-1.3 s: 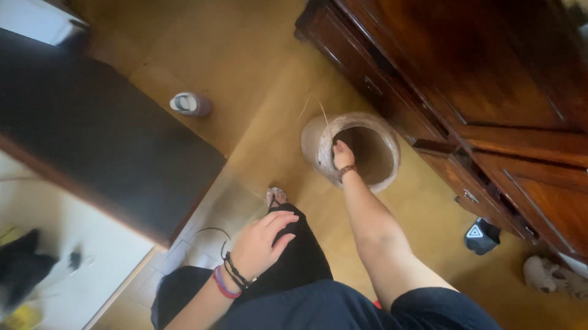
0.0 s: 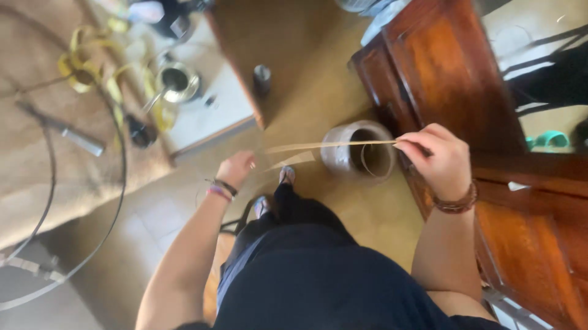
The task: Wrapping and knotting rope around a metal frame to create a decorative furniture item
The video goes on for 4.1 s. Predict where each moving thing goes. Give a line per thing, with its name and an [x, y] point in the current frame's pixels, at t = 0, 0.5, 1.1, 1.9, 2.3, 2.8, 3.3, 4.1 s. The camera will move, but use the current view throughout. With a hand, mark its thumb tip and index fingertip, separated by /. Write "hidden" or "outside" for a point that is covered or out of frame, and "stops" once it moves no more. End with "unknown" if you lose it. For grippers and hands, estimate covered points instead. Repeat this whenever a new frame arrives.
thin beige rope strand: [342, 144] [300, 207] [351, 188] [336, 148] [370, 166] [362, 169] [332, 148] [344, 159]
left hand: [252, 161]/[254, 156] [299, 204]/[302, 198] [305, 161]/[305, 143] [275, 165]/[273, 167] [365, 172]/[366, 158] [315, 158]/[313, 139] [278, 164]/[266, 155] [325, 163]/[326, 164]
right hand: [397, 141]/[399, 139] [310, 214]/[313, 215] [377, 172]/[383, 168] [412, 140]/[417, 142] [385, 163]/[390, 163] [389, 161]/[395, 157] [398, 147]/[401, 147] [368, 156]/[369, 153]

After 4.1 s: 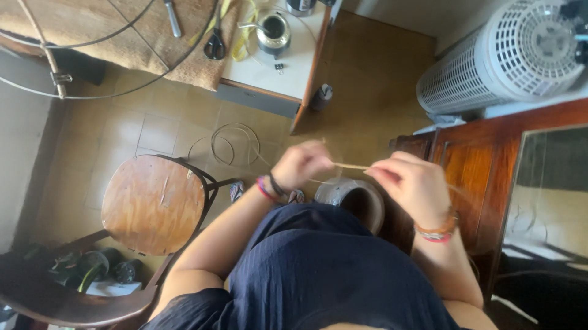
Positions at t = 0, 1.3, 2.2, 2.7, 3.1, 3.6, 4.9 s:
thin beige rope strand: [349, 166] [122, 41] [103, 17] [102, 43] [98, 46] [50, 22] [79, 21]
black-handled scissors: [215, 41] [219, 35] [226, 71] [222, 76] [222, 61] [222, 29] [229, 38]
left hand: [332, 162]/[331, 165] [126, 77]/[128, 87] [111, 50]/[114, 60] [120, 68]/[120, 74] [120, 81]/[121, 84] [94, 58]/[77, 36] [105, 86]/[116, 96]
right hand: [370, 171]/[372, 170] [213, 51]/[223, 41] [201, 68]/[207, 69] [192, 78]/[198, 76] [207, 69]/[222, 58] [202, 54]/[204, 32] [135, 14]/outside

